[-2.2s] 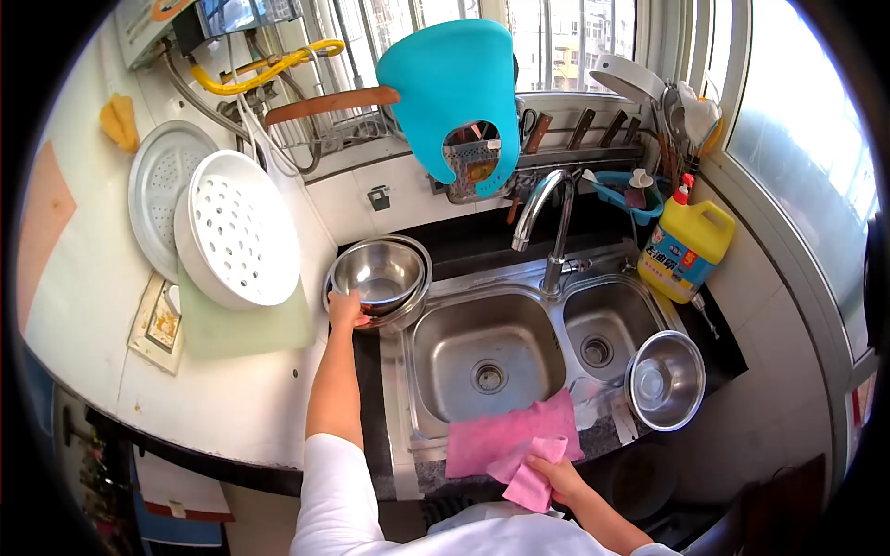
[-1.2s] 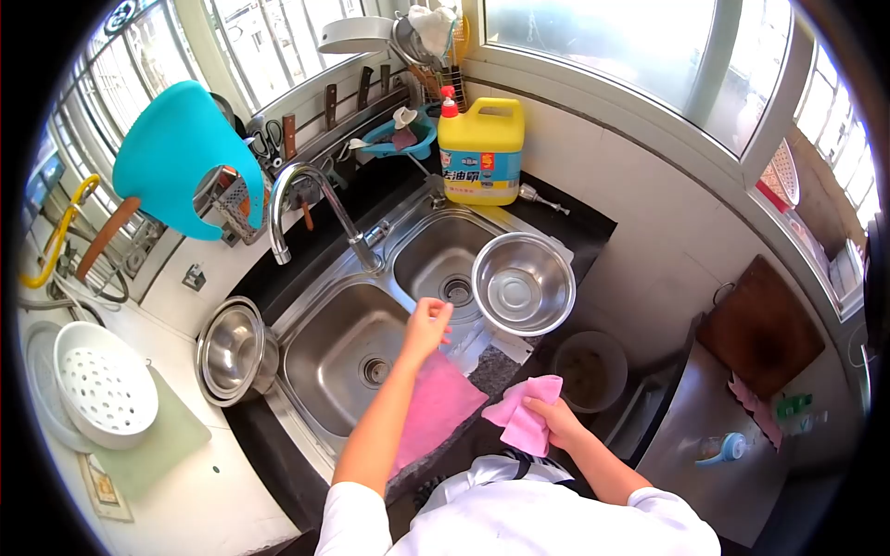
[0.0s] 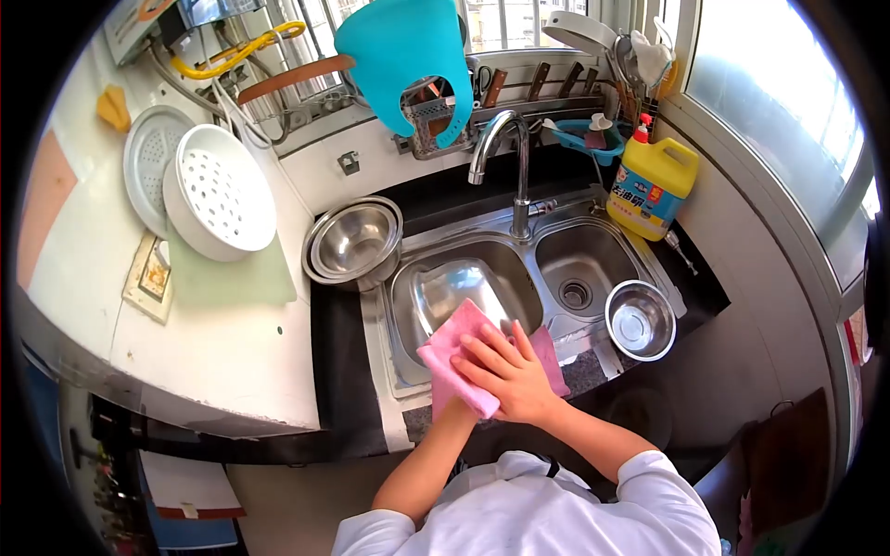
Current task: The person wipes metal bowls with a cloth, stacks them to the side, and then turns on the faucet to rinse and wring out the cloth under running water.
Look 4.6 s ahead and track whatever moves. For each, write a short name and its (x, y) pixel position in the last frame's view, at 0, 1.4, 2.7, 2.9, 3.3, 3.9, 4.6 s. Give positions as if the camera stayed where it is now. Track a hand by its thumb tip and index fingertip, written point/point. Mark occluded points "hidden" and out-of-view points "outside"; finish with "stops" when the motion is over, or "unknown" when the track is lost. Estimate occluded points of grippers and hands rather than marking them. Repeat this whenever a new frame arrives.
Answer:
pink cloth: (456, 356) (485, 364) (511, 312) (453, 339) (435, 340) (434, 374) (469, 336)
steel mixing bowl: (456, 299) (411, 366) (399, 371) (413, 368) (443, 388) (396, 361) (463, 388)
left hand: (486, 366)/(490, 342) (445, 358)/(465, 356) (427, 374)/(459, 377) (444, 367)/(479, 377) (468, 383)/(491, 398) (449, 365)/(477, 353) (466, 382)/(476, 375)
right hand: (478, 396)/(469, 355) (481, 355)/(468, 347) (505, 324)/(504, 309) (460, 391)/(446, 347) (439, 372)/(424, 333) (447, 429)/(432, 393) (454, 320)/(445, 327)

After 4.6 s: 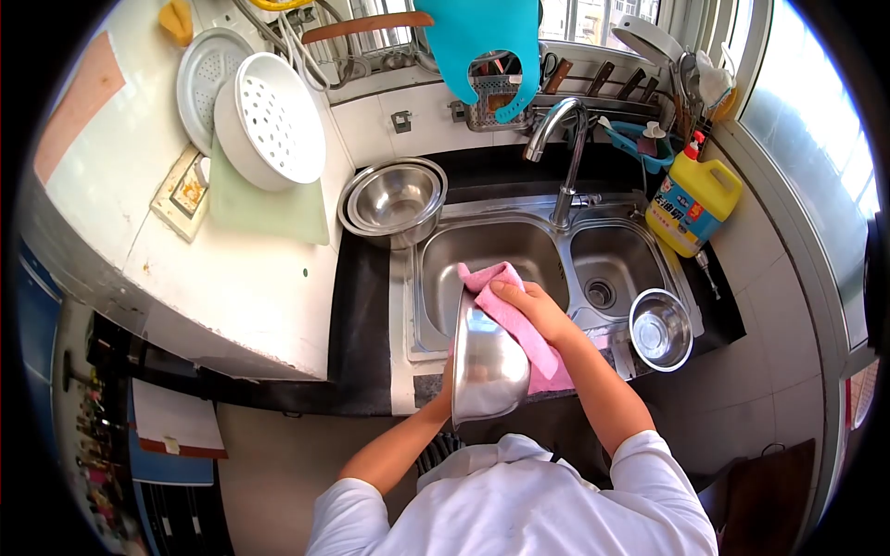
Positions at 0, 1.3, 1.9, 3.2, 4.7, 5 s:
pink cloth: (506, 306) (561, 310) (578, 250) (512, 307) (519, 271) (477, 300)
steel mixing bowl: (487, 359) (443, 288) (484, 319) (495, 291) (496, 297) (508, 309)
left hand: (486, 356)/(497, 351) (410, 308)/(401, 302) (445, 344)/(447, 330) (470, 345)/(447, 314) (472, 351)/(473, 331) (476, 364)/(479, 342)
right hand: (496, 286)/(482, 293) (594, 288)/(561, 282) (558, 261)/(571, 232) (523, 315)/(523, 302) (520, 316)/(534, 271) (481, 341)/(462, 309)

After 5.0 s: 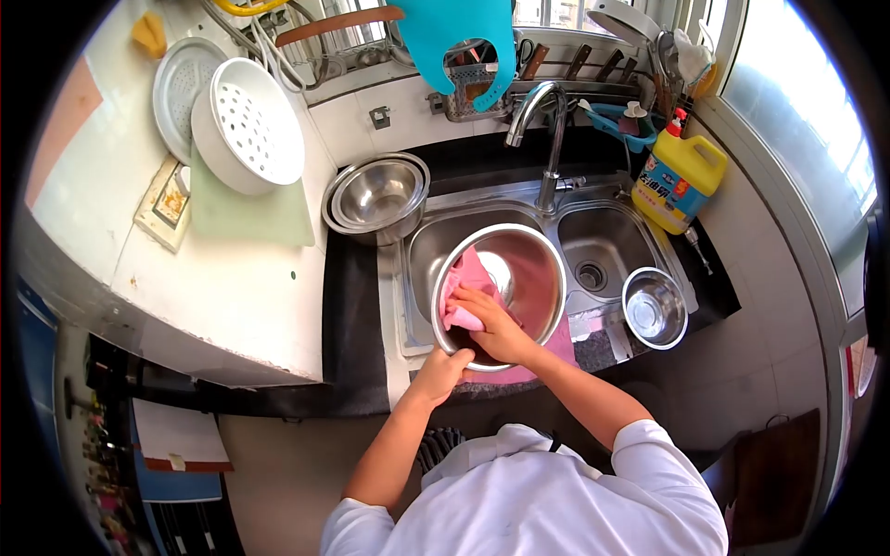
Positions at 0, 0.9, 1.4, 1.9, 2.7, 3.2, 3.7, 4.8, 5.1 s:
pink cloth: (466, 289) (490, 271) (467, 326) (475, 313) (488, 318) (506, 304) (496, 313) (531, 281) (544, 295)
steel mixing bowl: (498, 296) (483, 302) (468, 284) (484, 278) (480, 278) (469, 290) (479, 297) (438, 299) (409, 282)
left hand: (470, 354)/(471, 332) (454, 331)/(454, 325) (423, 313)/(437, 311) (441, 314)/(439, 303) (437, 316)/(418, 287) (423, 307)/(412, 272) (426, 317)/(415, 280) (391, 318)/(384, 283) (417, 324)/(411, 310)
right hand: (473, 330)/(451, 299) (508, 306)/(506, 282) (506, 382)/(485, 346) (463, 365)/(449, 321) (470, 345)/(452, 319) (508, 331)/(490, 317) (502, 342)/(479, 327) (536, 303)/(517, 288) (530, 306)/(529, 280)

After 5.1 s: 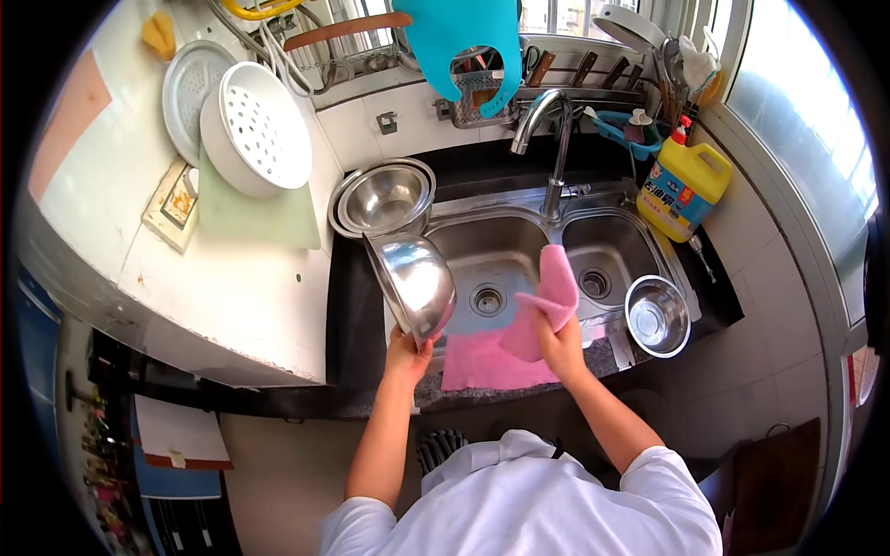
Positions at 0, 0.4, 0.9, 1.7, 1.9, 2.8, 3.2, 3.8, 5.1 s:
pink cloth: (547, 302) (472, 302) (515, 276) (493, 341) (483, 349) (491, 316) (454, 344) (512, 313) (522, 388)
steel mixing bowl: (413, 286) (460, 301) (495, 343) (415, 323) (415, 323) (416, 327) (416, 329) (431, 350) (493, 324)
left hand: (420, 328)/(415, 315) (474, 352)/(479, 339) (469, 355)/(454, 328) (473, 342)/(471, 320) (464, 344)/(473, 321) unknown
right hand: (532, 313)/(532, 287) (455, 317)/(460, 271) (504, 262)/(486, 278) (491, 330)/(472, 325) (468, 355)/(463, 343) (488, 307)/(469, 311) (452, 370)/(445, 327) (519, 288)/(501, 296) (498, 316)/(478, 307)

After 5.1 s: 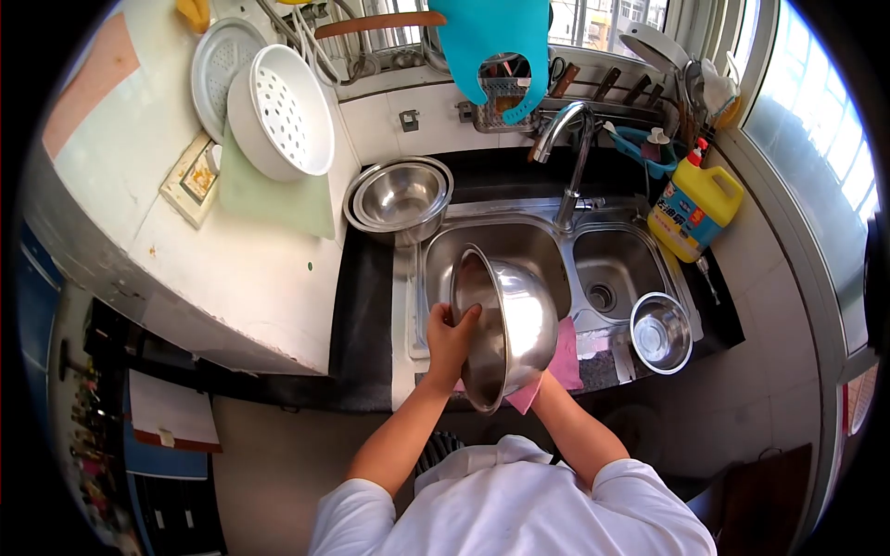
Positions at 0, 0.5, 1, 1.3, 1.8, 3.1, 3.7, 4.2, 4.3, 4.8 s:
pink cloth: (526, 393) (577, 319) (513, 346) (547, 361) (562, 371) (605, 420) (509, 283) (557, 311) (546, 318) (540, 295)
steel mixing bowl: (502, 328) (506, 323) (454, 223) (390, 174) (400, 191) stops
small steel bowl: (661, 332) (661, 332) (661, 332) (661, 332) (661, 332) (631, 287) (493, 275) (534, 299) (514, 293) (506, 284)
left hand: (476, 309)/(461, 316) (469, 306)/(450, 300) (432, 243)/(419, 239) (379, 201)/(361, 202) (380, 205)/(375, 208) (607, 314)/(610, 309) (486, 277)/(506, 283) (533, 325)/(516, 331) (501, 300)/(499, 305) (518, 303)/(513, 322)
right hand: (508, 320)/(489, 310) (575, 277)/(545, 268) (509, 322)/(500, 316) (548, 333)/(529, 335) (573, 343)/(552, 347) (605, 402)/(599, 399) (505, 292)/(510, 262) (548, 268)/(520, 269) (550, 277)/(522, 274) (526, 277)/(519, 260)

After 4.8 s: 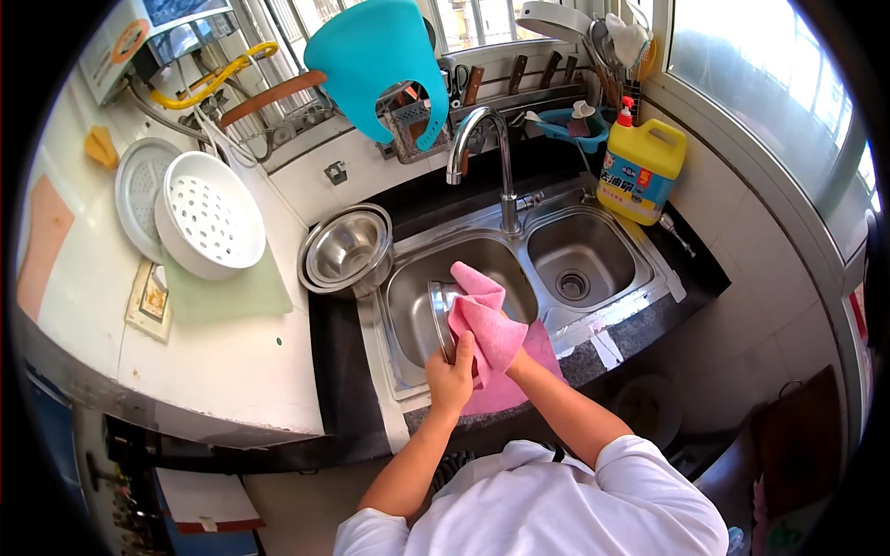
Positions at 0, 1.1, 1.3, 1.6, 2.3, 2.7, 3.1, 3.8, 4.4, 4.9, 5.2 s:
pink cloth: (484, 318) (469, 328) (506, 315) (536, 344) (550, 310) (513, 387) (461, 410) (470, 372) (533, 281) (460, 352) (489, 360)
small steel bowl: (446, 317) (446, 329) (463, 344) (486, 340) (466, 359) (445, 384) (431, 331) (454, 322) (451, 351) (473, 345) (473, 358)
left hand: (459, 334)/(465, 351) (473, 360)/(461, 358) (517, 399)/(476, 385) (537, 416)/(496, 397) (462, 358)/(448, 363) (426, 345)/(418, 363) (403, 341)/(423, 334) (424, 350)/(407, 328) (437, 384)/(420, 356) (456, 392)/(448, 357) (449, 401)/(441, 356)
right hand: (463, 306)/(455, 289) (461, 327)/(455, 290) (473, 304)/(462, 302) (472, 332)/(461, 337) (509, 314)/(504, 293) (495, 390)/(484, 379) (456, 406)/(444, 378) (464, 395)/(445, 373) (521, 310)/(520, 288) (461, 385)/(442, 358) (496, 389)/(483, 390)

